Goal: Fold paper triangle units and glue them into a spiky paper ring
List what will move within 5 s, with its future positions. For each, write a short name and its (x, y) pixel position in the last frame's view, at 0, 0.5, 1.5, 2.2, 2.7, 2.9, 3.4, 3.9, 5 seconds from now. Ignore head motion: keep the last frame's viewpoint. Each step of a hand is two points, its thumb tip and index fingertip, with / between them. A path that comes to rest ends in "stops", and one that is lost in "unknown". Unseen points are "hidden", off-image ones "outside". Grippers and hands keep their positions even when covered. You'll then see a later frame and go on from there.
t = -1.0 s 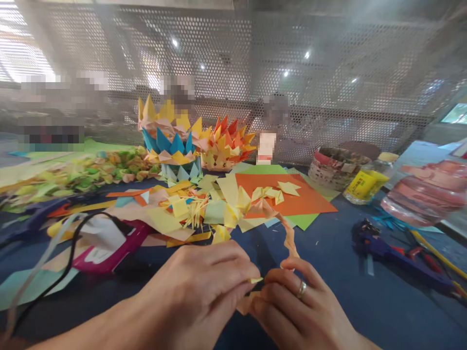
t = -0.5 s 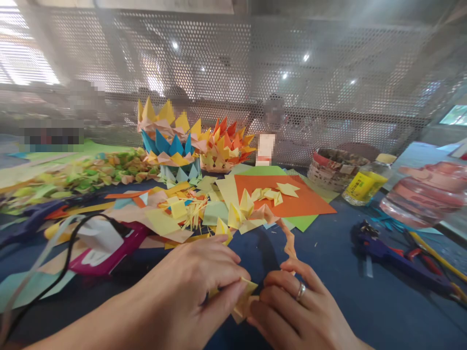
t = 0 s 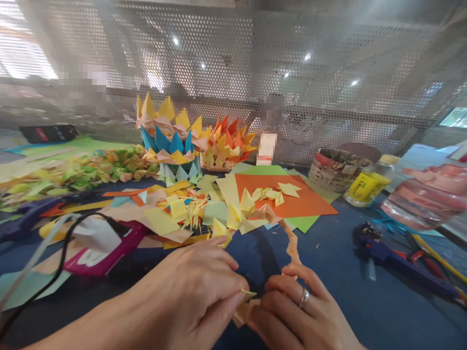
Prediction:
peach paper chain with yellow spikes: (257, 214) (257, 216) (257, 215) (263, 222) (254, 229) (255, 231) (249, 227) (252, 226) (254, 228)
yellow folded paper triangle unit: (246, 296) (248, 297) (250, 308) (297, 234) (286, 249) (286, 252) (280, 248) (281, 256) (283, 261)
left hand: (236, 287)/(238, 317) (242, 296)/(233, 320) (247, 310)/(246, 339) (274, 266)/(249, 287) (273, 270)/(268, 264) (275, 279)/(262, 279) (268, 263)/(268, 257) (268, 264)/(271, 261) (270, 267)/(276, 264)
right hand: (262, 298)/(256, 315) (249, 306)/(260, 308) (249, 301)/(254, 316) (285, 248)/(277, 248) (274, 262)/(267, 260) (272, 264)/(266, 261) (295, 256)/(289, 257) (272, 264)/(269, 265) (270, 271)/(270, 261)

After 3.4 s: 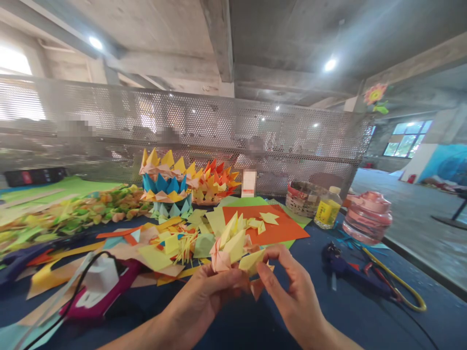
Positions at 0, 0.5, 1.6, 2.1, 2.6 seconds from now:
yellow folded paper triangle unit: (252, 261) (254, 268) (256, 273) hidden hidden
left hand: (244, 273)/(244, 269) (245, 274)/(247, 273) (246, 276)/(251, 275) (227, 249)/(227, 251) (218, 247)/(225, 245)
right hand: (261, 264)/(259, 267) (248, 276)/(247, 277) (248, 282)/(247, 274) (258, 265)/(252, 266) (246, 277)/(247, 253)

